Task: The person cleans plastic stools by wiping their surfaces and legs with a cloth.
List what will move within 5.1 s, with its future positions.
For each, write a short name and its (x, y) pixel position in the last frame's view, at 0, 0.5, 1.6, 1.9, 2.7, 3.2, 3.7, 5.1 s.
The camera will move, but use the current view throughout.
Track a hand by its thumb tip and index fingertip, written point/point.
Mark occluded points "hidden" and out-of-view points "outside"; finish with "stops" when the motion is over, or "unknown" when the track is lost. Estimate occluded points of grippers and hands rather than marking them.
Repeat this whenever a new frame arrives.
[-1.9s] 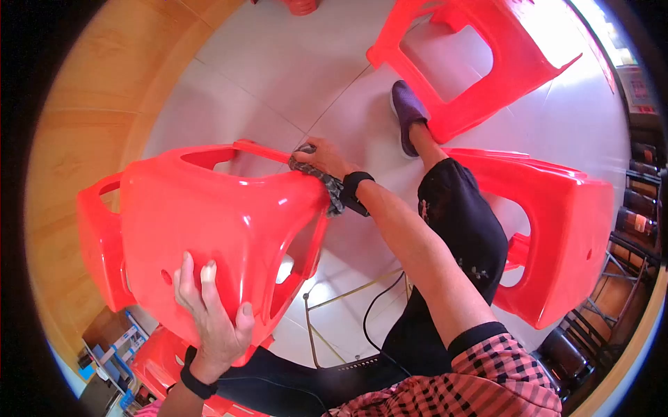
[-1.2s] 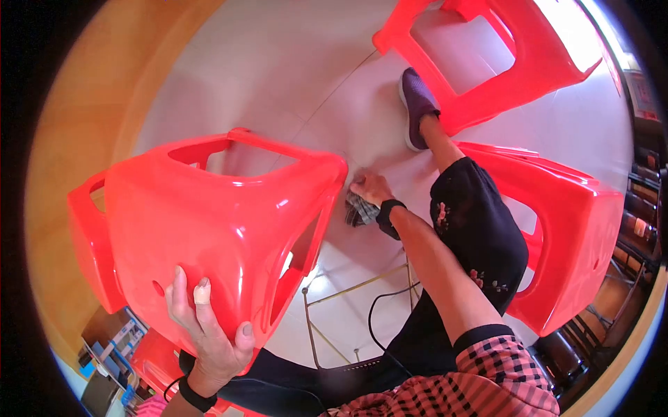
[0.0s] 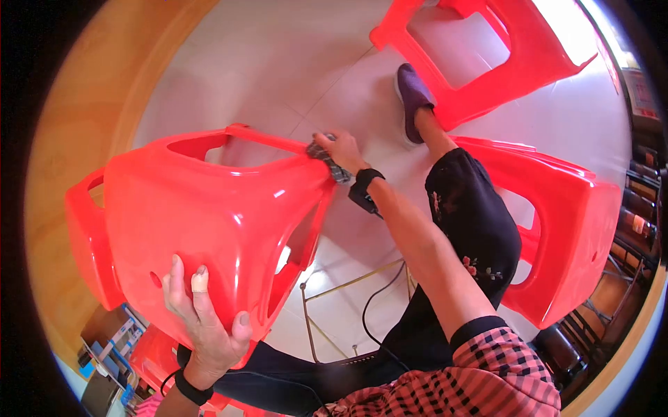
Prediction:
red plastic stool: (207, 229) (202, 224) (205, 288) (195, 294) (185, 299) (181, 300) (179, 298) (175, 300)
grey striped cloth: (327, 156) (332, 150) (337, 209) (318, 221) (270, 334) (353, 238) (325, 225) (305, 303)
left hand: (241, 308)/(200, 266) (246, 313)/(197, 270) (237, 295)/(196, 262) (232, 287)/(194, 258) (218, 284)/(188, 258) (219, 284)/(188, 263) stops
right hand: (314, 132)/(316, 141) (324, 143)/(332, 134) (323, 186)/(337, 185) (310, 202)/(323, 192) (273, 339)/(269, 323) (342, 207)/(361, 206) (305, 220)/(320, 205) (297, 288)/(294, 283)

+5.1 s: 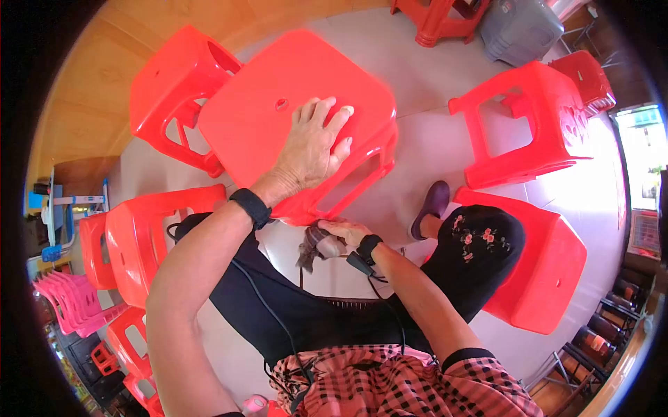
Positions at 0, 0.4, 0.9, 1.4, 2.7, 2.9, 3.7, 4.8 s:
red plastic stool: (297, 123) (296, 119) (291, 119) (288, 125) (316, 111) (304, 116) (331, 123) (354, 136)
grey striped cloth: (318, 244) (323, 234) (393, 151) (396, 130) (418, 160) (415, 183) (448, 110) (443, 122)
left hand: (344, 137)/(348, 107) (344, 137)/(346, 107) (346, 134)/(347, 103) (232, 169)/(213, 153) (272, 138)/(244, 133) (249, 132)/(232, 129) (330, 111)/(322, 77) (343, 142)/(342, 105)
right hand: (323, 225)/(318, 223) (321, 218)/(318, 218) (401, 124)/(392, 124) (410, 89)/(392, 86) (426, 144)/(418, 116) (417, 168)/(407, 138) (481, 93)/(471, 92) (470, 102)/(458, 102)

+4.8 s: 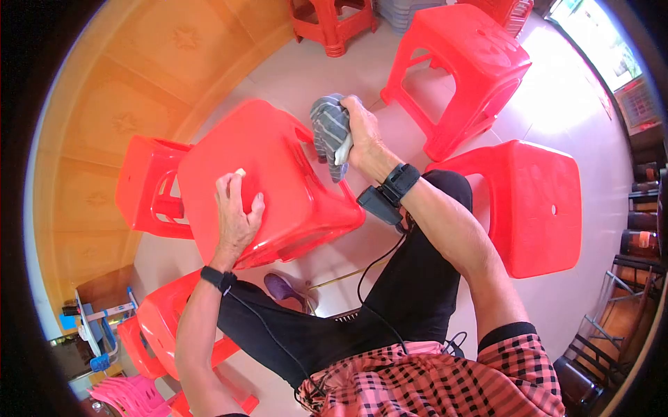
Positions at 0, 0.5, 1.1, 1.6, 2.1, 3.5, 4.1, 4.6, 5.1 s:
red plastic stool: (263, 186) (272, 196) (269, 199) (262, 207) (263, 201) (273, 188) (276, 182) (269, 186) (266, 189)
grey striped cloth: (330, 131) (322, 124) (338, 187) (356, 229) (357, 228) (325, 131) (346, 159) (352, 183) (357, 217)
left hand: (258, 194)/(241, 168) (277, 217)/(263, 187) (275, 213)/(262, 185) (276, 210)/(261, 185) (277, 211)/(263, 184) (273, 217)/(263, 186) (269, 225)/(264, 190) (270, 219)/(263, 187) (271, 217)/(262, 186)
right hand: (342, 99)/(335, 105) (319, 114)/(325, 112) (335, 183)/(345, 164) (347, 216)/(355, 215) (352, 218)/(361, 213) (320, 124)/(323, 115) (342, 144)/(356, 145) (350, 177)/(364, 171) (361, 210)/(373, 206)

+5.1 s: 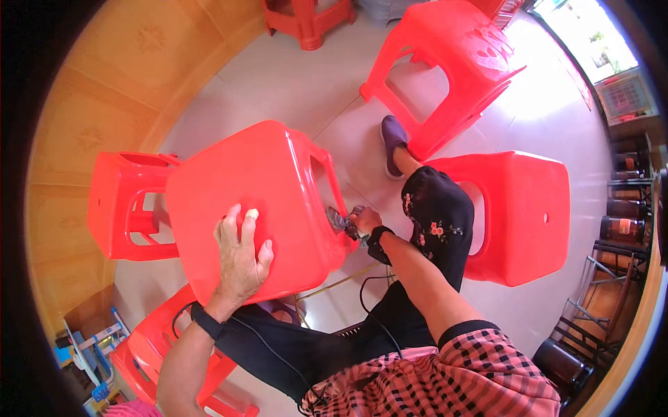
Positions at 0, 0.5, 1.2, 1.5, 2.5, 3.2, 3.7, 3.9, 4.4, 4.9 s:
red plastic stool: (256, 212) (264, 208) (267, 209) (274, 202) (263, 208) (261, 215) (267, 212) (271, 210) (263, 214) (258, 222)
grey striped cloth: (343, 222) (330, 173) (347, 214) (336, 178) (342, 193) (342, 215) (344, 192) (335, 185) (345, 219) (349, 229)
right hand: (348, 215)/(359, 210) (328, 168)/(340, 153) (346, 195)/(352, 196) (331, 152)/(340, 148) (336, 170)/(344, 169) (339, 214)/(337, 201) (332, 179)/(332, 169) (330, 174)/(333, 162) (336, 215)/(340, 206) (341, 214)/(347, 220)

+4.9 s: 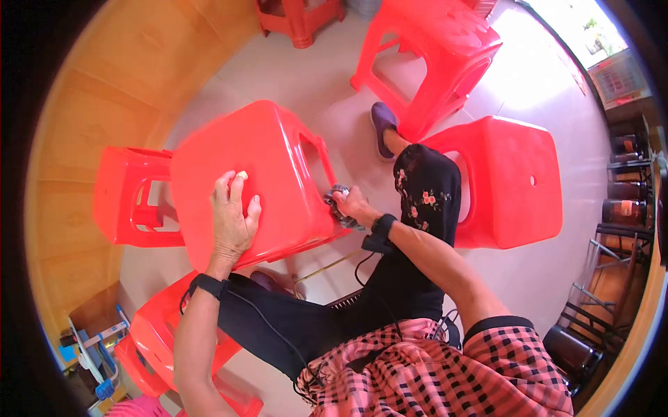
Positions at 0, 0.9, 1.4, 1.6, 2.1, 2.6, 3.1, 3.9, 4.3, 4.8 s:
red plastic stool: (250, 188) (255, 184) (259, 184) (262, 185) (255, 178) (242, 178) (244, 175) (245, 169) (245, 166) (240, 169)
grey striped cloth: (340, 206) (299, 141) (337, 188) (320, 162) (316, 166) (290, 248) (292, 146) (274, 121) (320, 153) (293, 128)
left hand: (254, 197)/(243, 172) (253, 197)/(243, 171) (247, 210)/(237, 185) (209, 248)/(189, 228) (183, 246)/(184, 240) (193, 209)/(178, 187) (225, 168)/(214, 143) unknown
right hand: (332, 191)/(339, 199) (302, 134)/(308, 124) (346, 173)/(342, 169) (328, 150)/(322, 140) (312, 146)/(306, 161) (292, 245)/(271, 228) (282, 151)/(300, 120) (274, 108)/(274, 107) (315, 142)/(322, 139) (291, 115)/(291, 114)

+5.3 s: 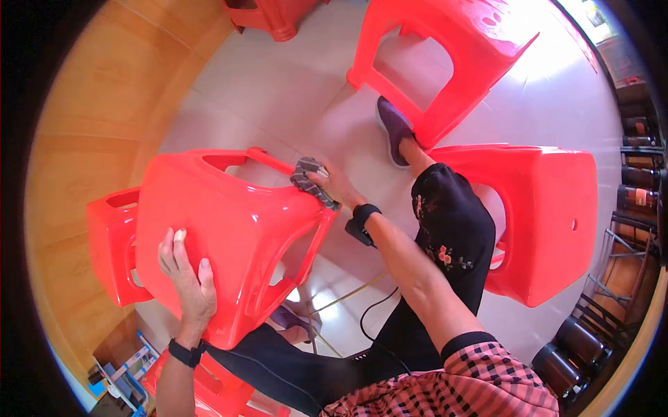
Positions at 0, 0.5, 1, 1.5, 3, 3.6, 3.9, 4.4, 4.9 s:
red plastic stool: (224, 238) (224, 226) (223, 227) (222, 227) (213, 250) (218, 234) (214, 238) (204, 254) (203, 265)
grey striped cloth: (312, 181) (318, 178) (335, 178) (325, 174) (322, 196) (340, 205) (338, 217) (317, 238) (284, 279)
right hand: (306, 172)/(311, 163) (314, 170)/(320, 163) (329, 162)/(342, 157) (330, 173)/(345, 170) (319, 184)/(334, 181) (335, 203)/(351, 197) (333, 202)/(330, 212) (317, 211)/(302, 226) (273, 267)/(269, 265)

